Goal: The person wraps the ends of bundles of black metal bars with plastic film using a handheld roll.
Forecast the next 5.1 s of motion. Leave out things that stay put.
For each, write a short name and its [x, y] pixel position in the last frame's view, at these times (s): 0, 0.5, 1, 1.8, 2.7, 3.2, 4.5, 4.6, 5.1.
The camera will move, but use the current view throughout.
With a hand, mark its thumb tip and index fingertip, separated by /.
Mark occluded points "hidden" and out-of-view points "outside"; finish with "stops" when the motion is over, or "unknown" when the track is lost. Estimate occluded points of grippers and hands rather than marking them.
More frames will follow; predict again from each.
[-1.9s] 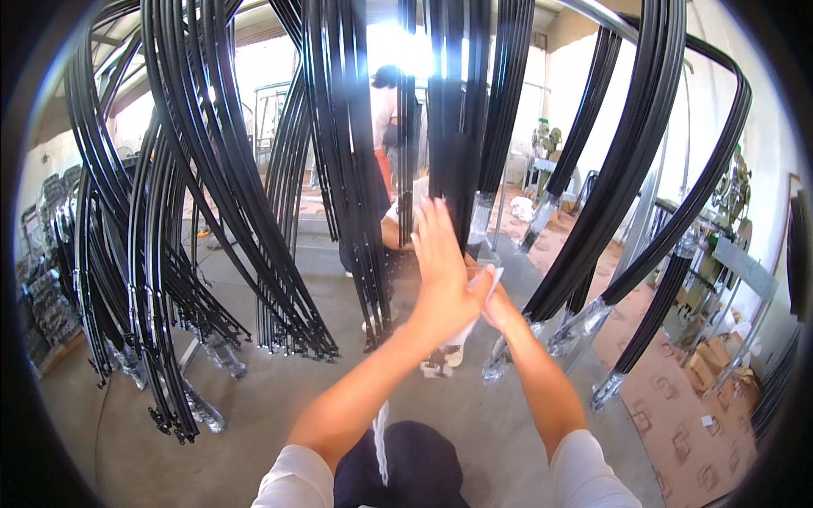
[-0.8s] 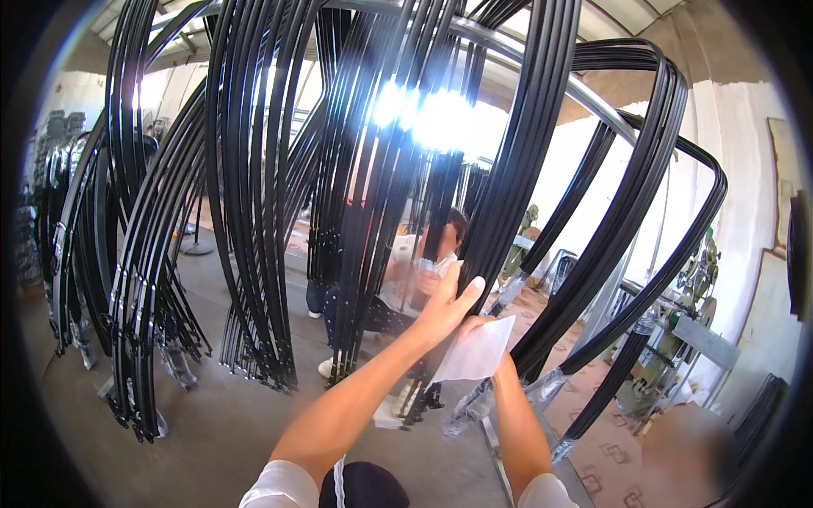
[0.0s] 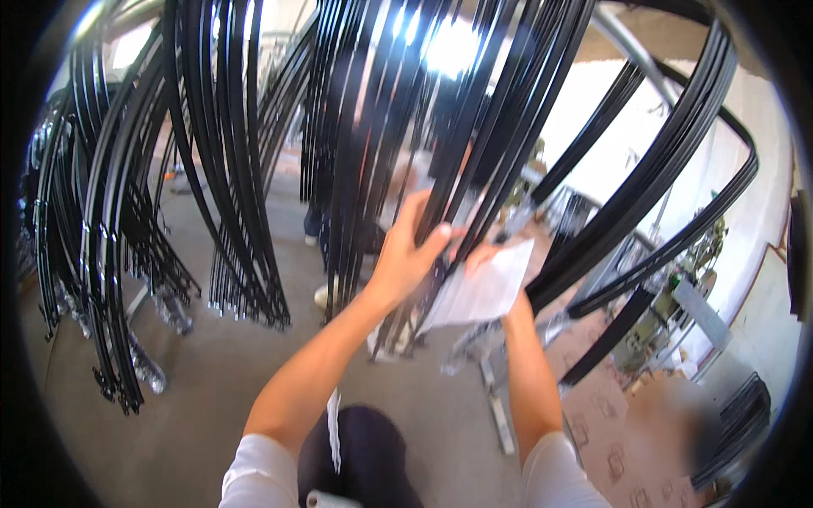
bundle of black metal bars: [489, 152] [502, 42] [541, 66] [473, 226] [411, 267] [421, 288] [428, 289] [428, 288] [418, 286]
single black metal bar: hidden [459, 32] outside [335, 231] hidden hidden hidden hidden hidden
white foam sheet: [483, 290] [492, 204] [545, 170] [533, 166] [394, 355] [425, 329] [435, 335] [430, 332] [405, 367]
left hand: [454, 231]/[439, 193] [479, 40]/[463, 53] outside [462, 203]/[469, 210] [408, 300]/[412, 285] [406, 301]/[401, 296] [394, 315]/[400, 300] [402, 308]/[411, 290] [429, 305]/[441, 293]
right hand: [485, 264]/[471, 277] [512, 164]/[462, 189] [544, 129]/[511, 115] [525, 133]/[534, 107] [411, 348]/[416, 337] [427, 323]/[418, 314] [438, 325]/[433, 321] [434, 327]/[427, 318] [409, 352]/[410, 351]

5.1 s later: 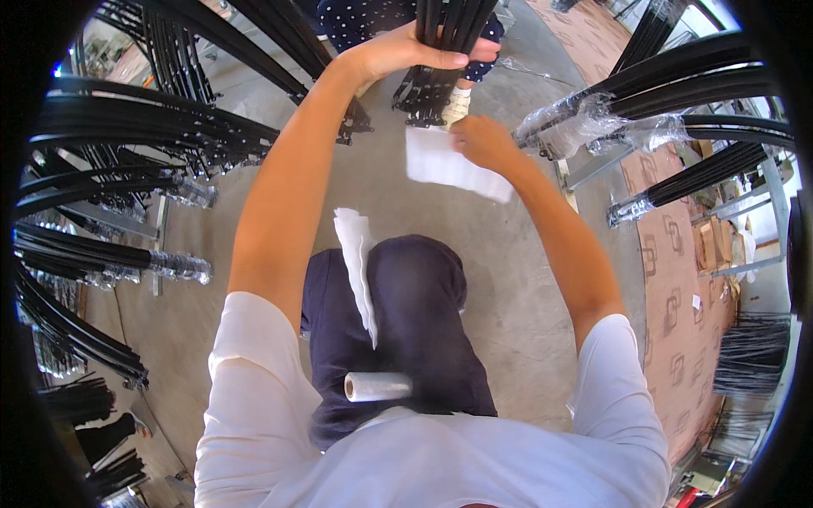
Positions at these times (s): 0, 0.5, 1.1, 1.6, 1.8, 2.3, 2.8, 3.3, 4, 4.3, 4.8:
bundle of black metal bars: [445, 38] [424, 56] [372, 66] [403, 62] [410, 63] [393, 56] [398, 47] [398, 58] [416, 32] [428, 27] [435, 32]
white foam sheet: [451, 165] [444, 131] [441, 129] [464, 140] [467, 141] [464, 138] [461, 123] [424, 99] [399, 93] [394, 92] [386, 98]
left hand: [471, 68]/[491, 48] [395, 105]/[433, 73] [373, 119]/[408, 84] [368, 116]/[393, 89] [384, 115]/[392, 91] [375, 109]/[382, 93] [373, 84]/[369, 87] [363, 78]/[362, 79] [372, 73]/[367, 72] [372, 81]/[370, 79] [380, 83]/[372, 78]
right hand: [455, 143]/[456, 140] [438, 106]/[445, 100] [427, 109]/[428, 102] [433, 105]/[437, 101] [441, 109]/[444, 105] [430, 100]/[435, 99] [428, 84]/[433, 82] [444, 92]/[442, 85] [418, 84]/[402, 65] [405, 102]/[397, 67] [398, 104]/[379, 71]

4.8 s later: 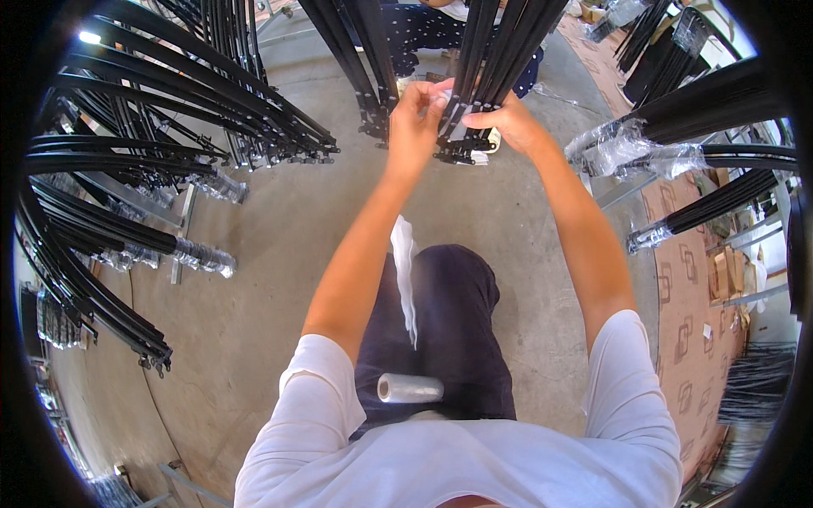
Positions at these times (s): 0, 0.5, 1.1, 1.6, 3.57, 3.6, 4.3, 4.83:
bundle of black metal bars: [498, 57] [505, 56] [513, 46] [467, 119] [508, 52] [507, 49] [508, 50] [527, 67]
white foam sheet: [450, 112] [447, 109] [466, 114] [452, 108] hidden hidden [477, 111] [482, 114]
roll of plastic film: [410, 389] [410, 389] [410, 389] [410, 389] [535, 133] [534, 132] [540, 185] [563, 125]
left hand: [444, 97]/[437, 91] [449, 112]/[441, 109] [464, 115]/[461, 104] [464, 109]/[454, 93] [497, 140]/[494, 131] [497, 139]/[493, 132] [498, 135]/[489, 135] [486, 136]/[494, 134]
right hand: [462, 118]/[445, 86] [457, 112]/[466, 93] [470, 102]/[467, 91] [518, 141]/[520, 127] [522, 134]/[553, 110] [522, 133]/[553, 110] [574, 165]/[545, 150] [560, 101]/[574, 93]

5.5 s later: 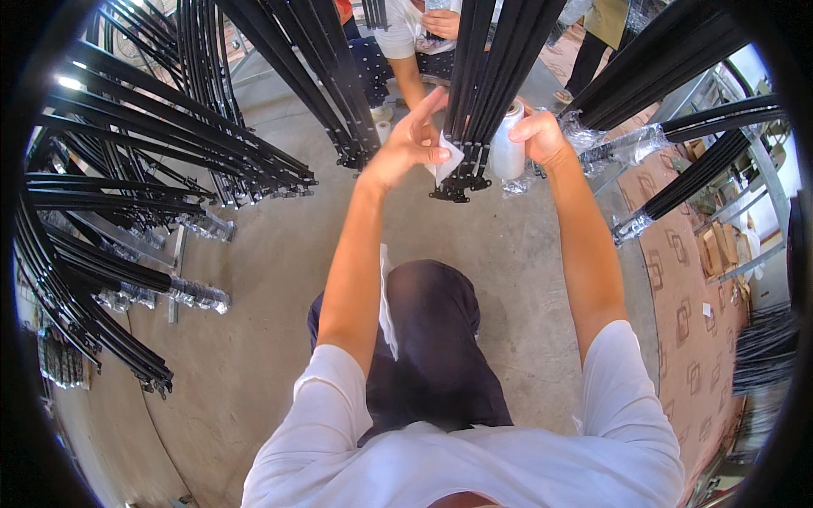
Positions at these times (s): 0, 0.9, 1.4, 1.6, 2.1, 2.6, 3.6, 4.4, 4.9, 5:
bundle of black metal bars: [493, 76] [505, 64] [508, 53] [517, 45] [532, 46] [527, 55] [522, 55] [516, 68] stops
white foam sheet: [447, 159] [456, 157] hidden hidden hidden [422, 162] [453, 177] [458, 186] [465, 199] [466, 199]
roll of plastic film: [508, 142] [499, 176] [436, 171] [432, 166] [444, 170] [448, 190] [403, 136] [462, 113] [545, 135] [546, 136]
left hand: [451, 154]/[446, 94] [464, 150]/[451, 129] [440, 149]/[439, 141] [424, 155]/[437, 140] [470, 195]/[441, 155] [482, 202]/[439, 175] [426, 153]/[394, 127] [493, 131]/[477, 92] [521, 157]/[513, 127] [522, 154]/[514, 124]
right hand: [517, 134]/[476, 99] [500, 185]/[515, 141] [424, 172]/[459, 138] [417, 167]/[456, 143] [478, 153]/[501, 138] [460, 163]/[445, 138] [460, 166]/[453, 136] [461, 174]/[485, 113] [500, 171]/[506, 116] [507, 163]/[511, 114]

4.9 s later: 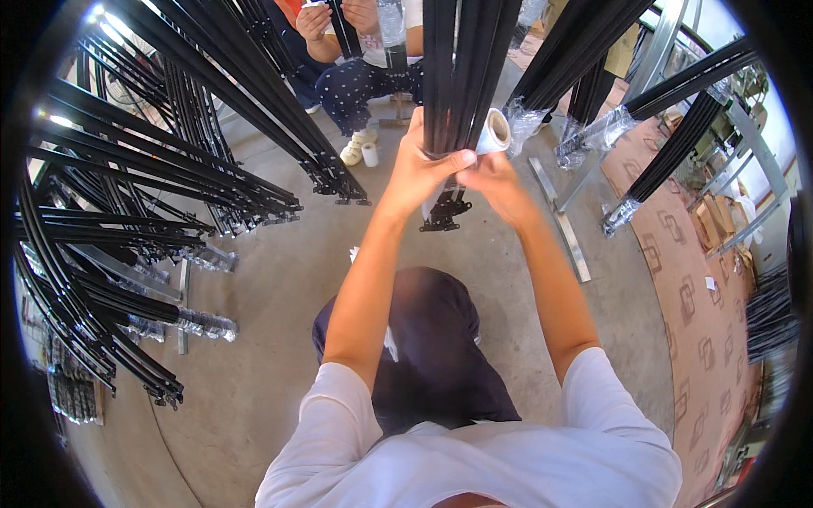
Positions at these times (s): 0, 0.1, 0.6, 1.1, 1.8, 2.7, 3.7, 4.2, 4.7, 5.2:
bundle of black metal bars: [462, 76] [458, 76] [440, 70] [434, 78] [440, 93] [478, 103] [477, 94] [467, 96] [440, 114] [418, 127]
roll of plastic film: [492, 133] [491, 134] [515, 146] [457, 209] [380, 195] [411, 172] [470, 175] [501, 178] [516, 227] [415, 247]
left hand: [474, 157]/[465, 131] [474, 154]/[465, 129] [461, 152]/[461, 130] [451, 146]/[439, 122] [422, 207]/[405, 174] [406, 176]/[410, 151] [438, 172]/[438, 148] [453, 198]/[453, 178] [443, 195]/[440, 176] [372, 198]/[405, 171]
right hand: [458, 173]/[461, 122] [462, 165]/[465, 120] [504, 156]/[502, 116] [431, 234]/[438, 185] [426, 202]/[430, 180] [435, 190]/[441, 166] [462, 159]/[456, 135] [513, 191]/[497, 138] [516, 247]/[510, 205] [421, 267]/[415, 223]

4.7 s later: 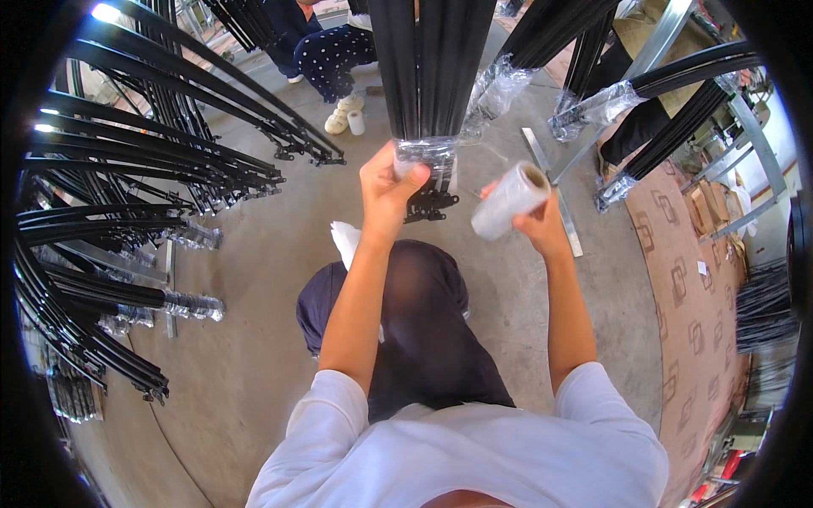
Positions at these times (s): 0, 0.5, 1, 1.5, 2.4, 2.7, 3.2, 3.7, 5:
bundle of black metal bars: [429, 76] [404, 91] [430, 89] [464, 90] outside outside [447, 50] [420, 108] [434, 115]
white foam sheet: [405, 165] [413, 164] [421, 164] [428, 164] hidden hidden hidden [406, 150] [397, 154]
roll of plastic film: [511, 201] [399, 222] [387, 198] [371, 215] [431, 152] [447, 137] [505, 157] [439, 240] [347, 221]
left hand: [431, 165]/[428, 143] [351, 169]/[389, 139] [403, 221]/[387, 172] [400, 232]/[368, 193] [418, 138]/[421, 126] [436, 144]/[434, 133] [451, 170]/[454, 148] [396, 173]/[404, 158] [356, 224]/[351, 202]
right hand: [511, 223]/[504, 177] [407, 244]/[400, 195] [447, 171]/[452, 148] [431, 169]/[424, 145] [411, 174]/[449, 108] [439, 149]/[448, 126] [490, 164]/[503, 144] [428, 251]/[439, 215] [417, 206]/[414, 168]

